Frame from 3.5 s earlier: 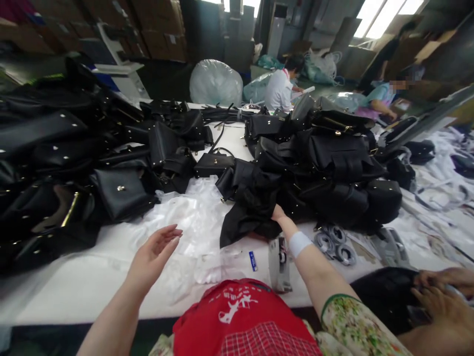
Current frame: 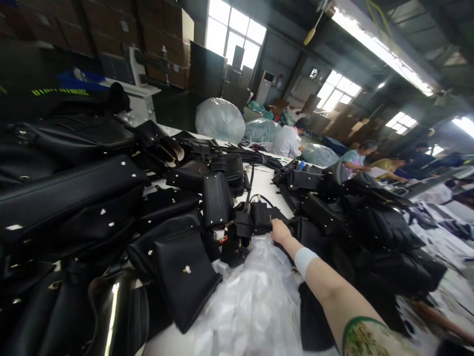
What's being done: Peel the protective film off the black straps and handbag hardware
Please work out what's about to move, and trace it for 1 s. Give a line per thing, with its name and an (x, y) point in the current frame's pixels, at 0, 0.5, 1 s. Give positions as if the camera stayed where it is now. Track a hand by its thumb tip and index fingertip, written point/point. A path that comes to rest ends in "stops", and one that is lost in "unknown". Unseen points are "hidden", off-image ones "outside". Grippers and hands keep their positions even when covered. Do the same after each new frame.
small black leather handbag: (265, 218) (265, 215) (305, 286)
right hand: (272, 232)/(270, 225) (274, 223)/(272, 219) (333, 261)/(323, 253)

